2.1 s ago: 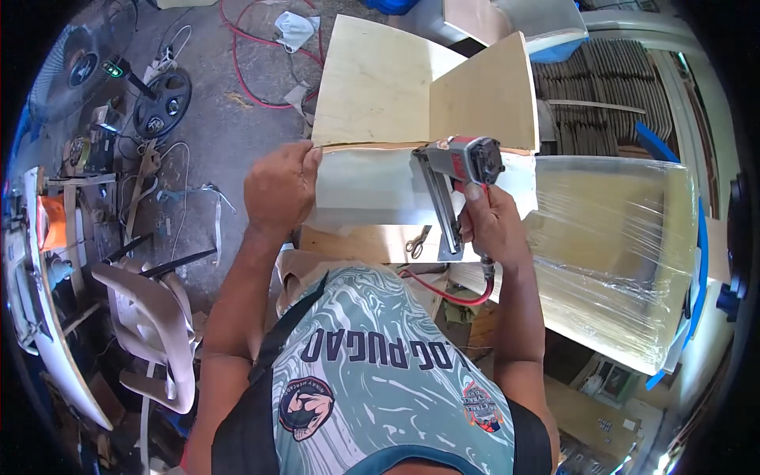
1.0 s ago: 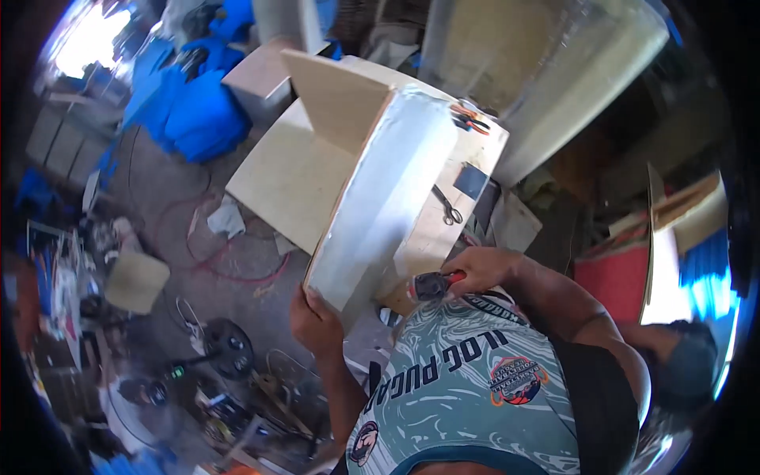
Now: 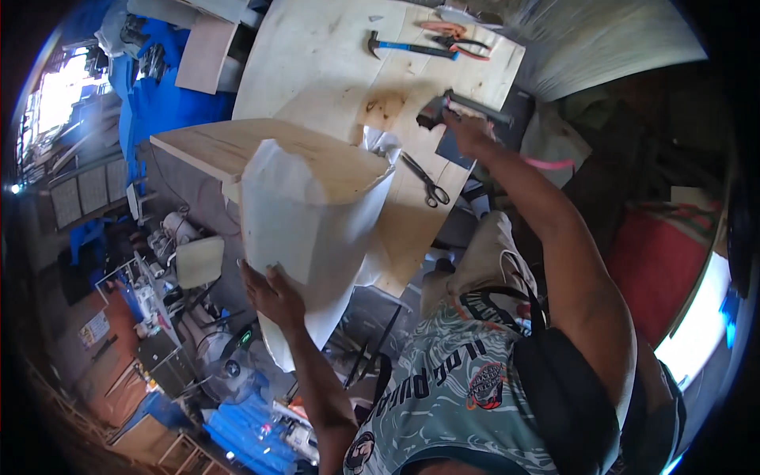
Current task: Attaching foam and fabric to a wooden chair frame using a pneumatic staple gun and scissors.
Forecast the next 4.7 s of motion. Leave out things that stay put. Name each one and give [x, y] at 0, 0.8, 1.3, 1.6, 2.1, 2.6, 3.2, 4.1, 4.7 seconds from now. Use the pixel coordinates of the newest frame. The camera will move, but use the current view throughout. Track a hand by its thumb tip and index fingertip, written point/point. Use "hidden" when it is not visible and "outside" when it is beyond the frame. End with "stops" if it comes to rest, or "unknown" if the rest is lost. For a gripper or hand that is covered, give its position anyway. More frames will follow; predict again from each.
wooden chair frame with white fabric cover: [303, 220] [295, 227] [293, 249] [295, 231] [284, 233] [289, 229] [298, 239] stops
red and silver pneumatic staple gun: [454, 113] [434, 102] stops
large black scissors: [426, 182] [417, 173] [421, 208] [392, 206] [349, 199] [365, 210] [370, 208] [326, 193] [483, 180]
left hand: [267, 272]/[241, 266] [250, 268]/[233, 259] [258, 265]/[236, 261] [260, 262]/[238, 258] [263, 267]/[239, 263] [272, 266]/[244, 264] [302, 268]/[265, 267] stops
right hand: [454, 134]/[442, 116] [428, 189]/[431, 187] [421, 229]/[424, 223] [412, 240]/[421, 212] [385, 223]/[375, 191] [389, 245]/[406, 210] [397, 251]/[425, 216] [358, 231]/[392, 201] [473, 196]/[495, 187]

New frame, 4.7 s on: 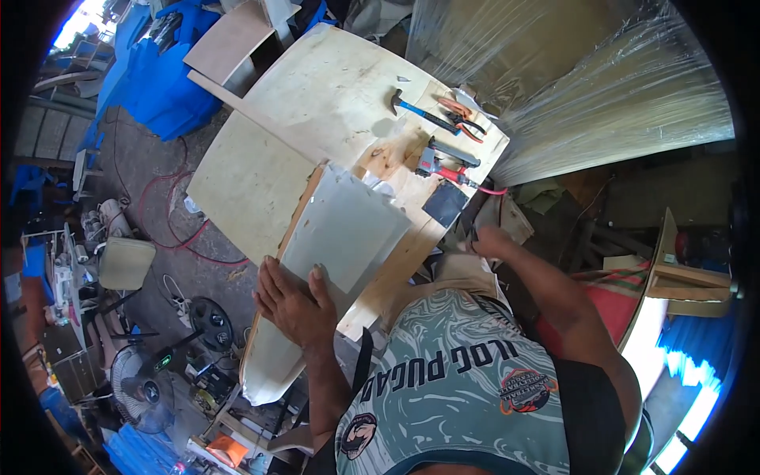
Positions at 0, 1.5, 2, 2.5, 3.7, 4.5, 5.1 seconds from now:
wooden chair frame with white fabric cover: [318, 237] [282, 243] [278, 243] [295, 250] [264, 263] [287, 229] [247, 306]
red and silver pneumatic staple gun: [444, 163] [444, 163] [444, 163] [444, 163] [444, 163] [442, 151] [279, 324]
large black scissors: [474, 235] [448, 154] [448, 153] [457, 151] [442, 142] hidden hidden
left hand: [316, 271]/[268, 259] [242, 303]/[225, 314] [250, 326]/[221, 345] [218, 398]/[225, 397] [226, 390]/[231, 391] [234, 386]/[236, 368] [241, 355]/[247, 343]
right hand: [461, 248]/[479, 244] [450, 184]/[454, 178] [447, 175]/[456, 168] [468, 168]/[470, 162] [456, 163]/[450, 151] [443, 164]/[443, 159] [310, 356]/[307, 312]

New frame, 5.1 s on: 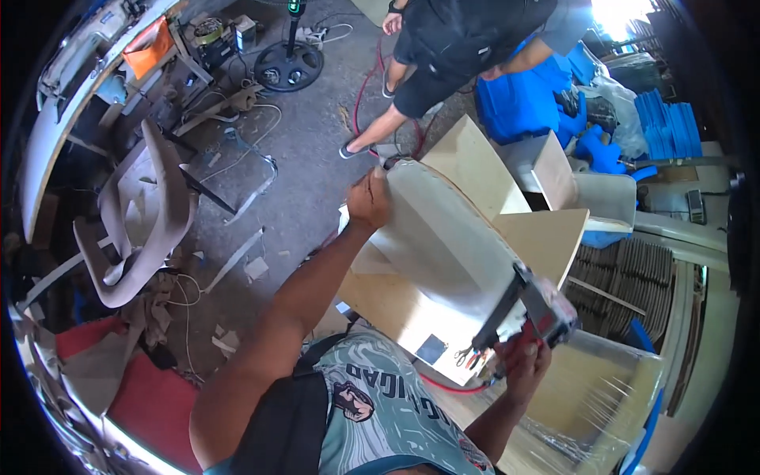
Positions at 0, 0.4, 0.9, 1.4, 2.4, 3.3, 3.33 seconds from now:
wooden chair frame with white fabric cover: [463, 226] [446, 211] [432, 217] [433, 220] [458, 219] [431, 242] [432, 244]
red and silver pneumatic staple gun: [532, 315] [463, 193] [445, 184] [456, 195] [446, 305] [420, 342] [421, 340]
left hand: [378, 172]/[382, 179] [386, 178]/[390, 181] [382, 175]/[386, 168] [383, 175]/[386, 165] [377, 170]/[383, 167] [314, 158]/[305, 136] [313, 162]/[305, 144]
right hand: [528, 342]/[524, 326] [476, 204]/[469, 238] [447, 186]/[454, 215] [455, 200]/[461, 226] [455, 319]/[455, 335] [415, 353]/[424, 349] [417, 351]/[427, 348]

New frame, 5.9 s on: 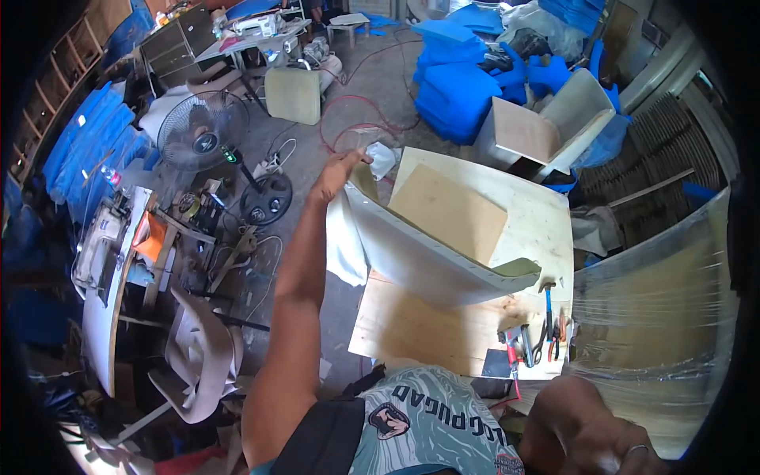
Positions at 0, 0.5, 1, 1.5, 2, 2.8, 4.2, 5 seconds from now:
wooden chair frame with white fabric cover: [433, 243] [425, 257] [442, 296] [445, 289] [475, 304] [461, 327] [448, 289] [470, 290]
left hand: [360, 150]/[368, 159] [317, 216]/[337, 220] [325, 309]/[361, 322] [334, 230]/[366, 238] [542, 256]/[512, 254] [319, 331]/[322, 324] [393, 310]/[358, 259] [431, 300]/[421, 262]

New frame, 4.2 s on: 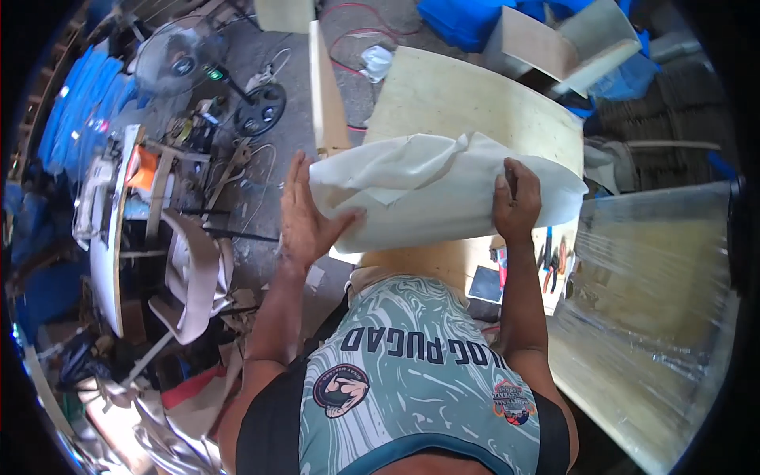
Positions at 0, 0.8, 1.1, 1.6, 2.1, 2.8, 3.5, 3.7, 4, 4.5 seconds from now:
wooden chair frame with white fabric cover: [416, 190] [402, 196] [357, 212] [340, 206] [401, 228] [421, 209] [429, 217] [429, 219] [436, 213] [441, 206]
large black scissors: [540, 259] [540, 259] [540, 259] [539, 265] [539, 282] [606, 213] [587, 196] [583, 197] [574, 189] [571, 175]
long white fabric offcut: hidden hidden hidden hidden hidden [492, 157] [499, 159] [496, 160] [496, 154] [498, 138]
left hand: [352, 211]/[307, 154] [396, 202]/[385, 157] [396, 232]/[375, 193] [371, 213]/[348, 177] [534, 191]/[519, 188] [523, 149]/[511, 143] [527, 134]/[523, 133] [528, 131]/[524, 130] [533, 125]/[528, 123] [529, 110]/[527, 109]
right hand: [502, 178]/[511, 162] [475, 278]/[478, 274] [511, 296]/[511, 293] [508, 283]/[513, 285] [519, 302]/[519, 301] [604, 251]/[595, 240] [600, 227]/[593, 224] [593, 228]/[586, 218] [585, 218]/[578, 209] [583, 207]/[579, 198]

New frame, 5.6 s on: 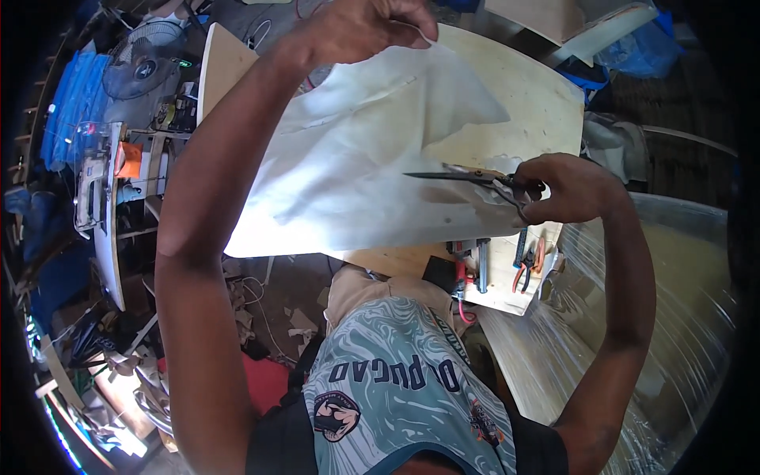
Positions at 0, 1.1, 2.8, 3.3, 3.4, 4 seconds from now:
wooden chair frame with white fabric cover: [350, 202] [339, 220] [309, 224] stops
large black scissors: [484, 179] [336, 165] [260, 203] [206, 208] [195, 209] [613, 167]
long white fabric offcut: [380, 107] [352, 86] hidden hidden hidden [103, 267]
left hand: [422, 48]/[428, 44] [460, 18]/[475, 20] unknown
right hand: [527, 215]/[528, 193] [379, 189]/[404, 163] [283, 262]/[332, 223] [224, 242]/[249, 215] [215, 236]/[235, 210] [588, 197]/[589, 211]

